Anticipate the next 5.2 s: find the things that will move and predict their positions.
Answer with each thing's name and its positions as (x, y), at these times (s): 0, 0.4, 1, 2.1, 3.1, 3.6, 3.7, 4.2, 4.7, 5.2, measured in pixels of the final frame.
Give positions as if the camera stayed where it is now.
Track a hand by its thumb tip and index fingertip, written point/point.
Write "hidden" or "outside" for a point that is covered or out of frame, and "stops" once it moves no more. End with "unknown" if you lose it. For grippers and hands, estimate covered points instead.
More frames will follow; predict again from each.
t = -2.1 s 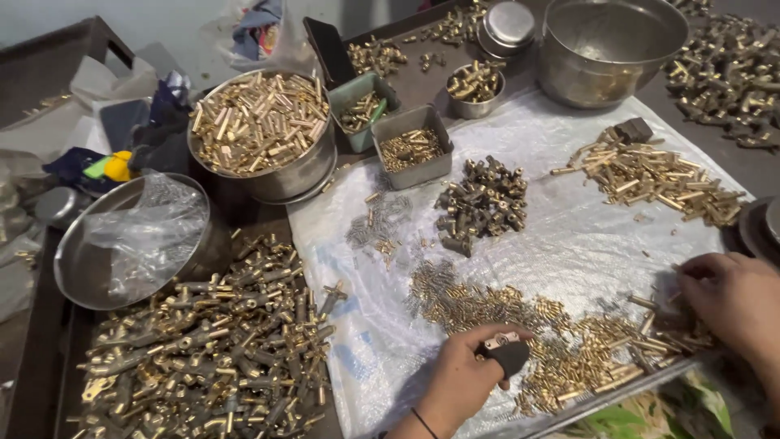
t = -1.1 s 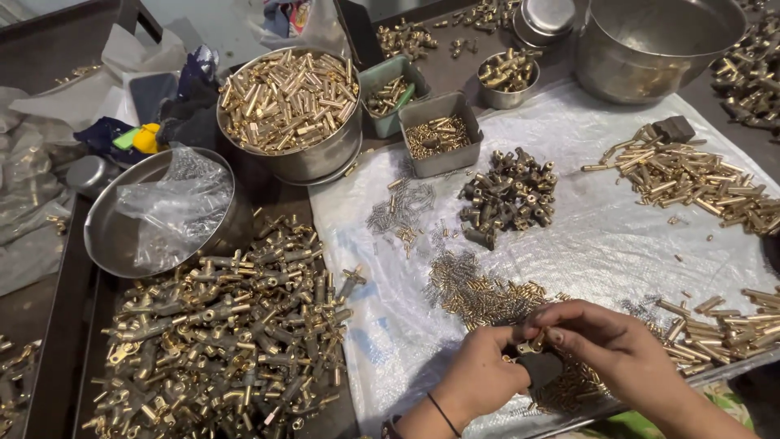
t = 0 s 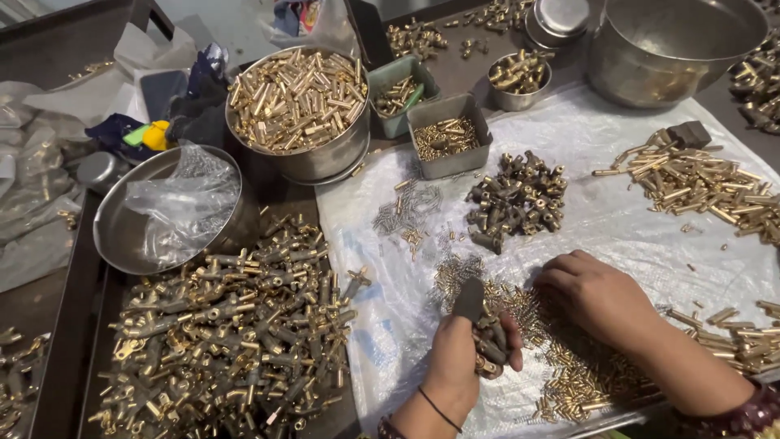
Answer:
bunch of dark brass fittings: (490, 344) (492, 348) (506, 354) (503, 325) (519, 342) (498, 339) (492, 337) (512, 338) (515, 344) (520, 349)
left hand: (470, 285)/(505, 323) (480, 298)/(496, 314) (503, 314)/(524, 325) (531, 329)/(525, 301) (520, 356)/(521, 299) (527, 342)/(535, 334) (521, 339)/(531, 326) (532, 348)/(540, 328) (540, 362)/(538, 340) (546, 363)/(542, 343)
right hand: (557, 297)/(532, 277) (514, 334)/(511, 315) (516, 269)/(518, 255) (474, 233)/(469, 221) (539, 349)/(537, 324) (678, 323)/(677, 307) (674, 325)/(679, 310) (584, 299)/(571, 281) (563, 339)/(542, 309) (551, 329)/(543, 319)

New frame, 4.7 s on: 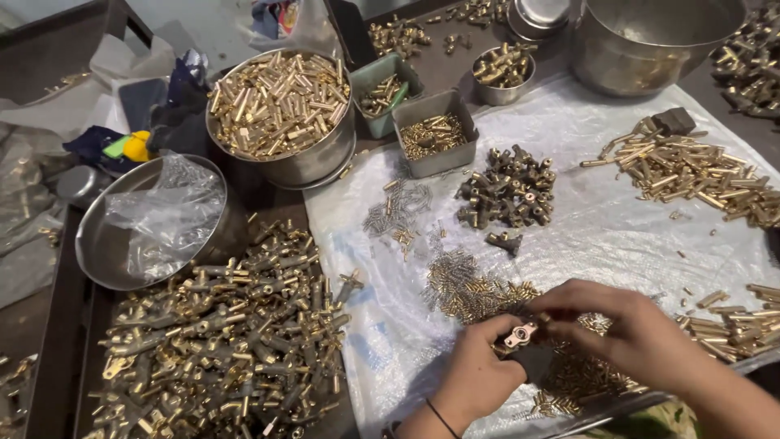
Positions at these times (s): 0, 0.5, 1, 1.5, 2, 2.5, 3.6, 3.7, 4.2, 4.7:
bunch of dark brass fittings: (513, 340) (518, 346) (520, 388) (494, 350) (492, 349) (491, 347) (217, 323) hidden hidden hidden
left hand: (538, 358)/(536, 335) (544, 358)/(540, 338) (539, 352)/(553, 361) (482, 297)/(515, 325) (477, 295)/(504, 322) (476, 296)/(505, 320) (220, 312)/(233, 299) (178, 318)/(165, 307) (409, 287)/(399, 249) (510, 308)/(518, 279)
right hand: (559, 333)/(538, 304) (547, 324)/(539, 314) (550, 348)/(533, 336) (557, 296)/(543, 275) (533, 296)/(532, 279) (526, 317)/(523, 303) (581, 333)/(580, 325) (583, 334)/(582, 328) (574, 352)/(576, 335) (553, 291)/(539, 267)

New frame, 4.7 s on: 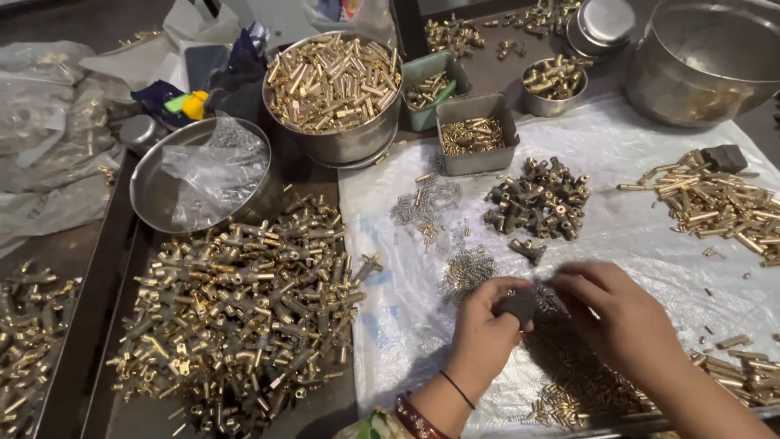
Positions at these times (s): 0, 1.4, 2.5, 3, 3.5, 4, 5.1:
bunch of dark brass fittings: hidden (509, 305) (546, 354) (547, 345) (554, 354) (525, 333) (522, 339)
left hand: (518, 317)/(531, 290) (518, 322)/(532, 296) (553, 375)/(571, 361) (555, 367)/(553, 352) (561, 378)/(561, 367) (527, 305)/(548, 336) (510, 302)/(534, 326)
right hand: (565, 307)/(555, 281) (536, 282)/(540, 264) (721, 306)/(728, 300) (583, 329)/(574, 319) (585, 338)/(579, 329) (591, 288)/(584, 276) (544, 335)/(543, 316)

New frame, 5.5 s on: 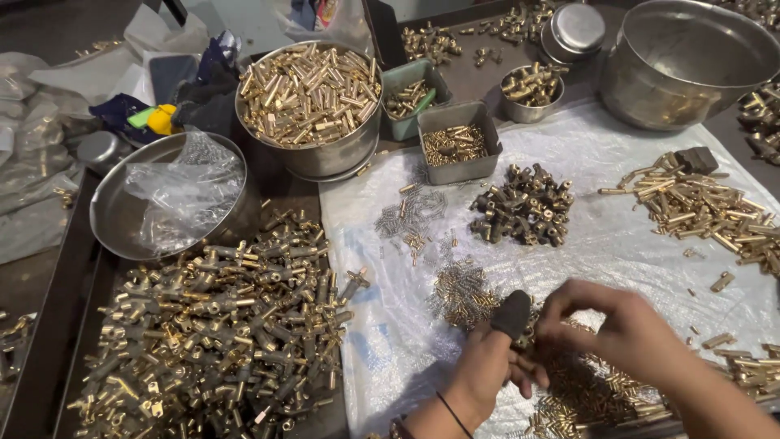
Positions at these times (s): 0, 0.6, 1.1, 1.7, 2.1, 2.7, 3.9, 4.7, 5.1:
bunch of dark brass fittings: (524, 341) (508, 340) (500, 314) (519, 339) (527, 338) (532, 353) (527, 329) (521, 329) (523, 336)
left hand: (518, 309)/(538, 337) (506, 308)/(523, 301) (519, 319)/(521, 297) (532, 353)/(550, 335) (529, 362)/(549, 339) (539, 372)/(549, 350) (545, 351)/(556, 336) (531, 355)/(552, 327) (530, 361)/(545, 341)
right hand: (551, 319)/(553, 306) (545, 273)/(543, 253) (579, 336)/(563, 309) (571, 329)/(568, 306) (567, 348)/(560, 326) (570, 359)/(564, 343) (579, 329)/(566, 311) (568, 354)/(565, 331) (588, 312)/(574, 289)

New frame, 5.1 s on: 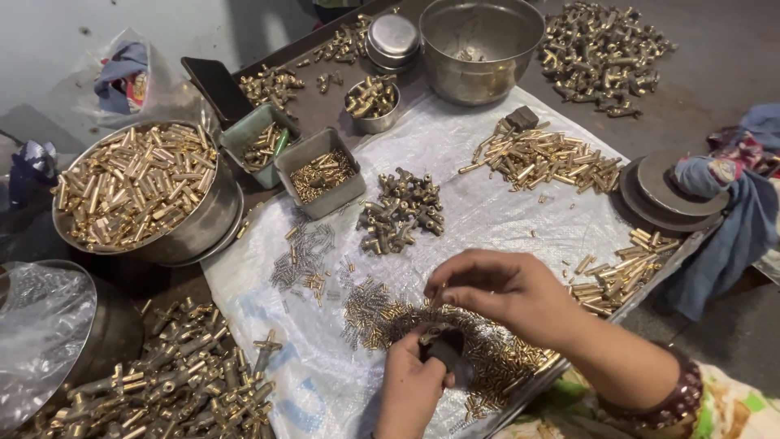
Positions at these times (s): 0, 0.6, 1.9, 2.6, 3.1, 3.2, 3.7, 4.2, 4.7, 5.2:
bunch of dark brass fittings: (433, 335) (442, 347) (437, 381) (426, 365) (421, 361) (421, 360) (434, 371) (420, 365) (403, 352) (423, 343)
short brass tube: (436, 299) (442, 330) hidden hidden hidden hidden hidden hidden hidden hidden
left hand: (446, 356)/(453, 331) (455, 363)/(452, 343) (439, 342)/(459, 367) (417, 328)/(444, 353) (396, 317)/(425, 342) (399, 316)/(426, 342) (422, 331)/(443, 352) (412, 322)/(434, 345) (408, 328)/(414, 317) (444, 349)/(449, 326)
right hand: (454, 300)/(438, 283) (458, 320)/(446, 311) (456, 350)/(435, 307) (457, 313)/(444, 298) (440, 347)/(434, 334) (439, 348)/(434, 334) (448, 360)/(444, 347) (426, 250)/(424, 231) (493, 233)/(490, 219) (510, 235)/(506, 223)

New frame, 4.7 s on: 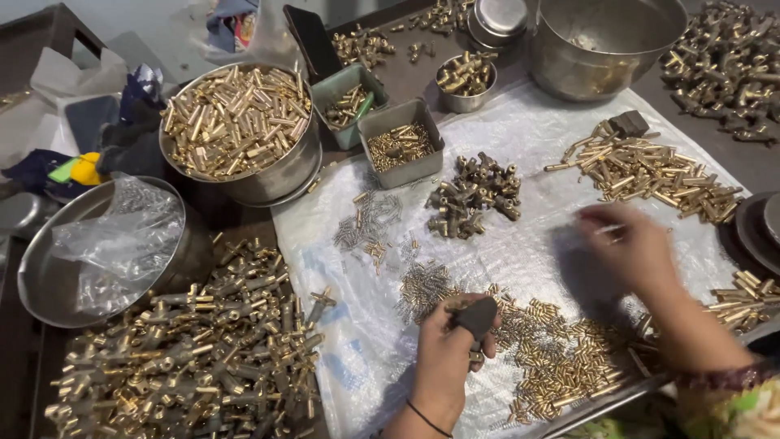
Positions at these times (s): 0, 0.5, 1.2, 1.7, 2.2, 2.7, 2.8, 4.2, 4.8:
bunch of dark brass fittings: (470, 335) (488, 331) (506, 339) (497, 336) (514, 346) (511, 386) (509, 385) (487, 352) (492, 334)
left hand: (481, 313)/(487, 303) (510, 342)/(519, 321) (526, 356)/(534, 334) (523, 348)/(530, 334) (526, 364)/(527, 342) (535, 359)/(546, 361) (531, 350)/(545, 361) (478, 302)/(489, 329) (507, 328)/(512, 325)
right hand: (584, 238)/(582, 222) (602, 243)/(599, 230) (543, 340)/(540, 326) (664, 288)/(669, 276) (548, 323)/(535, 316) (546, 345)/(532, 328) (545, 354)/(532, 336) (514, 344)/(507, 324) (507, 233)/(505, 207)

